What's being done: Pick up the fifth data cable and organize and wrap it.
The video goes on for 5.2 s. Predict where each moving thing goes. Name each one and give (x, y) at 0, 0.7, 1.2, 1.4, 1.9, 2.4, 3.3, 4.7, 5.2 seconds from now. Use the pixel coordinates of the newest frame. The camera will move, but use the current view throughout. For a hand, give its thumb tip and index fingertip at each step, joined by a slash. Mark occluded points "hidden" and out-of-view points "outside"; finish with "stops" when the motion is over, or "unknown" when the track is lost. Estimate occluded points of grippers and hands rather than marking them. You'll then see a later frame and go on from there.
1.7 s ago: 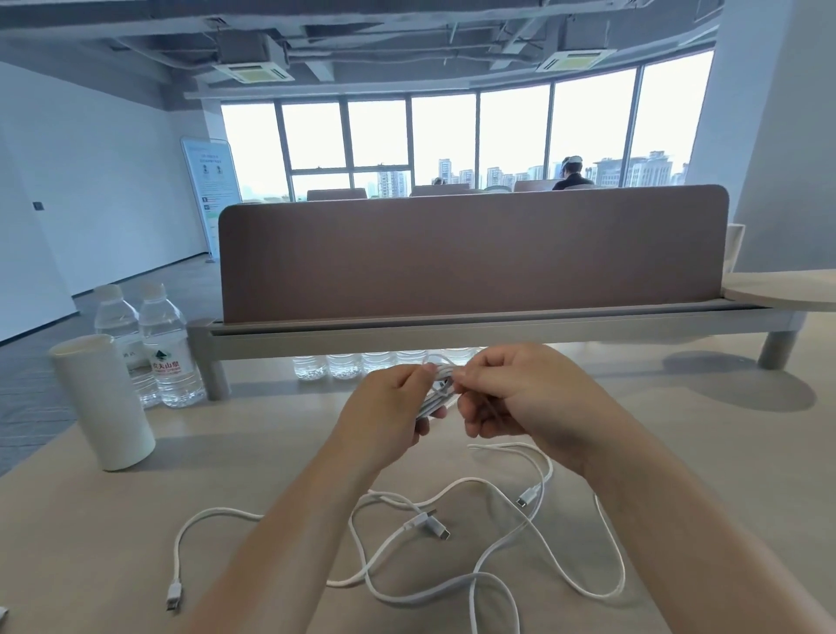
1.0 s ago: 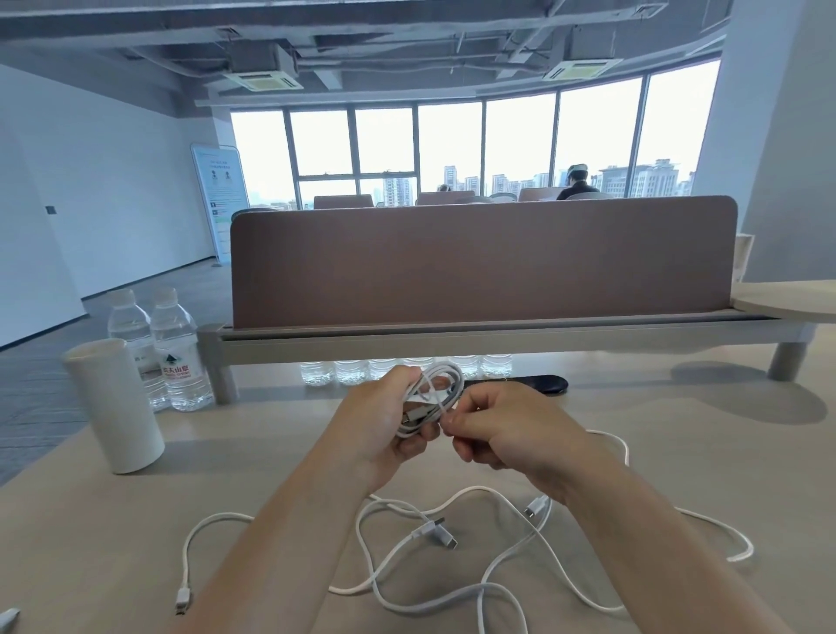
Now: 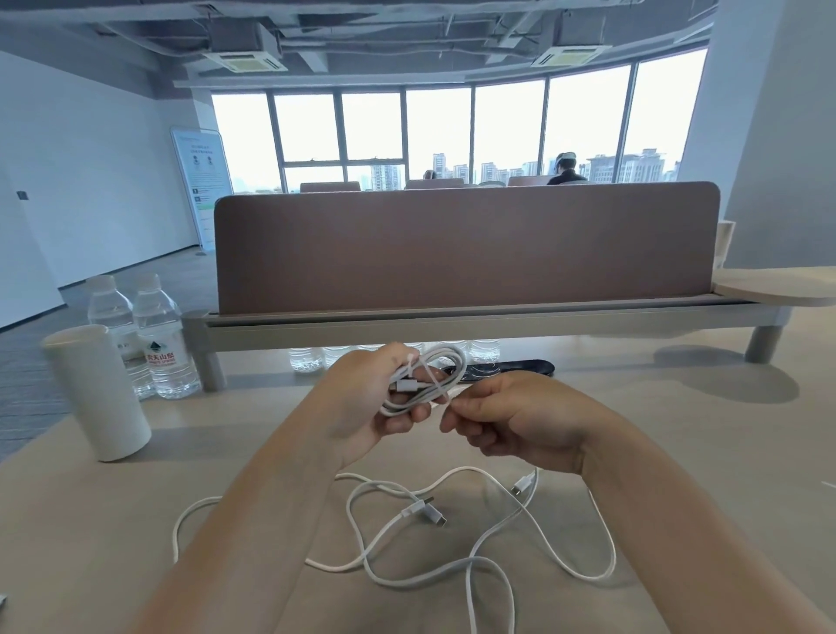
coiled white data cable: (426, 379) (472, 434) (474, 434) (469, 433) (461, 428) (433, 384) (424, 375) (414, 393) (416, 388)
thin white cable tie: (435, 383) (472, 430) (474, 431) (471, 430) (461, 423) (418, 344) (402, 337) (418, 343) (411, 339)
left hand: (412, 358)/(438, 379) (463, 408)/(469, 443) (459, 406)/(462, 418) (457, 409)/(456, 413) (456, 411)/(461, 411) (426, 371)/(419, 371) (410, 363)/(407, 364) (428, 378)/(424, 377) (421, 374)/(419, 370)
right hand: (450, 408)/(442, 433) (491, 446)/(490, 442) (497, 412)/(489, 420) (481, 406)/(479, 415) (446, 380)/(457, 390) (462, 349)/(458, 354) (451, 369)/(455, 385) (458, 370)/(434, 373) (429, 367)/(428, 372)

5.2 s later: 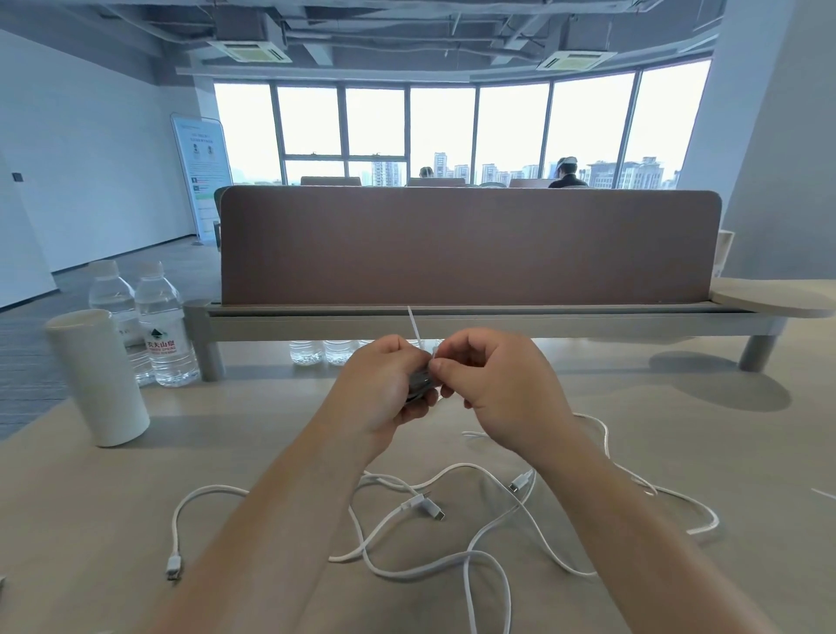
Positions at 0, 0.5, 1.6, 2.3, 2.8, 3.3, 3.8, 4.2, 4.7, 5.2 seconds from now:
coiled white data cable: (421, 383) (425, 383) (444, 387) (436, 394) (425, 374) (424, 376) (423, 378) (420, 384) (423, 373) (419, 375)
thin white cable tie: (418, 335) (420, 335) (451, 374) (455, 370) (447, 349) (447, 354) (448, 356) (446, 361) (448, 350) (447, 353)
left hand: (426, 370)/(425, 365) (438, 358)/(428, 365) (446, 373)/(443, 373) (453, 361)/(458, 361) (440, 346)/(439, 353) (449, 352)/(436, 355) (450, 352)/(436, 355) (448, 356)/(436, 359) (446, 352)/(434, 357) (440, 354)/(434, 357)
right hand: (435, 363)/(434, 367) (456, 346)/(441, 354) (458, 350)/(450, 359) (462, 346)/(451, 357) (449, 353)/(448, 365) (454, 361)/(454, 363) (455, 362)/(455, 368) (448, 365)/(444, 375) (454, 359)/(454, 364) (449, 364)/(452, 366)

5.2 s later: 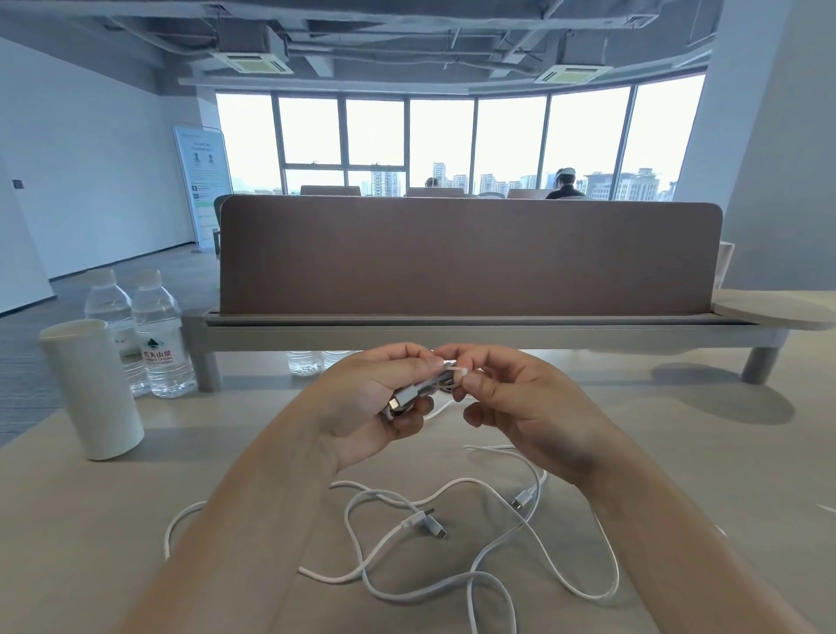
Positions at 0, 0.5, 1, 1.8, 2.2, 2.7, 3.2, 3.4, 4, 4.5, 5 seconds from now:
coiled white data cable: (422, 390) (421, 392) (420, 394) (433, 393) (425, 395) (429, 360) (440, 361) (434, 371) (430, 376) (427, 376) (418, 359)
thin white cable tie: (451, 367) (449, 371) (452, 375) (447, 380) (444, 383) (445, 366) (449, 373) (446, 372) (442, 379) (445, 380) (447, 374)
left hand: (444, 368)/(437, 372) (445, 371)/(440, 376) (445, 372)/(442, 378) (451, 372)/(438, 378) (447, 366)/(436, 376) (432, 352)/(430, 353) (455, 368)/(449, 380) (447, 372)/(446, 349) (439, 385)/(444, 352) (450, 371)/(444, 349) (421, 359)/(430, 341)
right hand: (453, 379)/(456, 381) (456, 382)/(456, 388) (458, 386)/(458, 392) (447, 370)/(445, 379) (450, 374)/(455, 393) (469, 377)/(467, 395) (457, 376)/(449, 385) (463, 375)/(454, 384) (456, 383)/(462, 404) (452, 378)/(453, 399) (469, 381)/(468, 399)

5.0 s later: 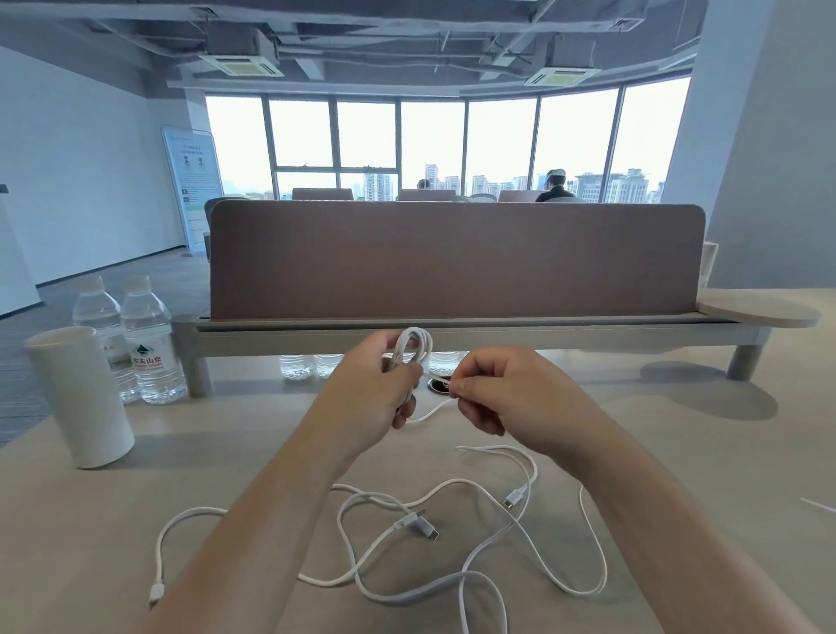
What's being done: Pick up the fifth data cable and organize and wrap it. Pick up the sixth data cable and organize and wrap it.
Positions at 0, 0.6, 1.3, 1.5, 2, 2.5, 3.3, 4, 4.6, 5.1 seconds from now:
coiled white data cable: (408, 362) (420, 364) (426, 366) (430, 375) (401, 387) (213, 453) outside outside stops
loose white data cable: (458, 480) (458, 480) (458, 480) (458, 480) (458, 480) (458, 480) (458, 480) (458, 480) (458, 480) (489, 500)
thin white cable tie: (436, 376) (437, 378) (437, 383) (440, 384) (417, 391) (246, 430) outside outside stops
left hand: (411, 361)/(420, 344) (429, 364)/(431, 352) (430, 361)/(429, 382) (431, 378)/(433, 391) (410, 362)/(420, 369) (223, 455)/(256, 428) outside outside (176, 548)/(203, 561) (452, 543)/(463, 568)
right hand: (458, 383)/(457, 400) (451, 385)/(445, 410) (444, 394)/(448, 422) (450, 395)/(442, 413) (434, 393)/(431, 417) (237, 435)/(252, 460) outside outside (251, 569)/(248, 573) (559, 532)/(558, 543)

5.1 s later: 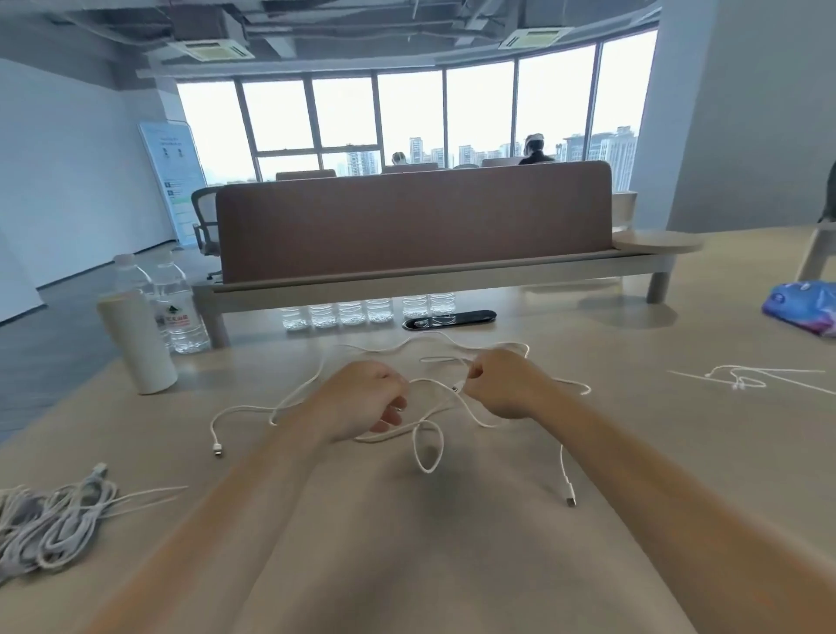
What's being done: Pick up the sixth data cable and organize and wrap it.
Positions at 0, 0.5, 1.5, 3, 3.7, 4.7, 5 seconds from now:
loose white data cable: (438, 382) (444, 372) (370, 242) (402, 161) (398, 156) (417, 151) (357, 198)
left hand: (399, 382)/(406, 396) (413, 383)/(418, 392) (333, 306)/(348, 304) (336, 404)/(338, 404) (342, 393)/(348, 397) (273, 391)/(269, 401) (246, 476)/(245, 489)
right hand: (473, 383)/(476, 393) (476, 383)/(484, 389) (431, 293)/(433, 303) (362, 272)/(362, 290) (374, 272)/(372, 290) (425, 286)/(424, 310) (422, 327)/(422, 338)

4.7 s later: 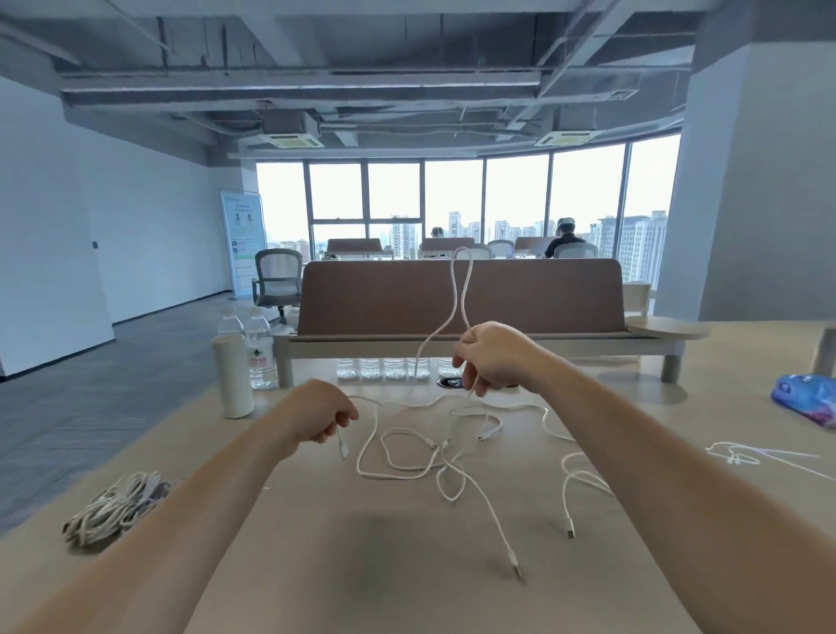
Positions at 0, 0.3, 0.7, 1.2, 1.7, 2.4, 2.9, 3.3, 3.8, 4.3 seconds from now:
loose white data cable: (461, 248) (413, 282) (410, 349) (424, 415) (391, 385) (436, 425) (396, 406) (416, 444) (438, 475) (449, 451)
left hand: (349, 416)/(347, 423) (326, 476)/(329, 482) (328, 401)/(339, 411) (474, 381)/(452, 406) (383, 366)/(405, 361) (443, 381)/(445, 397) (384, 352)/(404, 360) (384, 379)/(396, 358) (473, 409)/(444, 416) (424, 375)/(435, 394)
right hand: (463, 350)/(462, 367) (461, 378)/(460, 386) (484, 384)/(478, 389) (485, 379)/(484, 391) (475, 404)/(469, 409) (445, 375)/(458, 399) (496, 422)/(487, 430) (504, 397)/(499, 405) (494, 382)/(490, 399) (512, 392)/(501, 400)

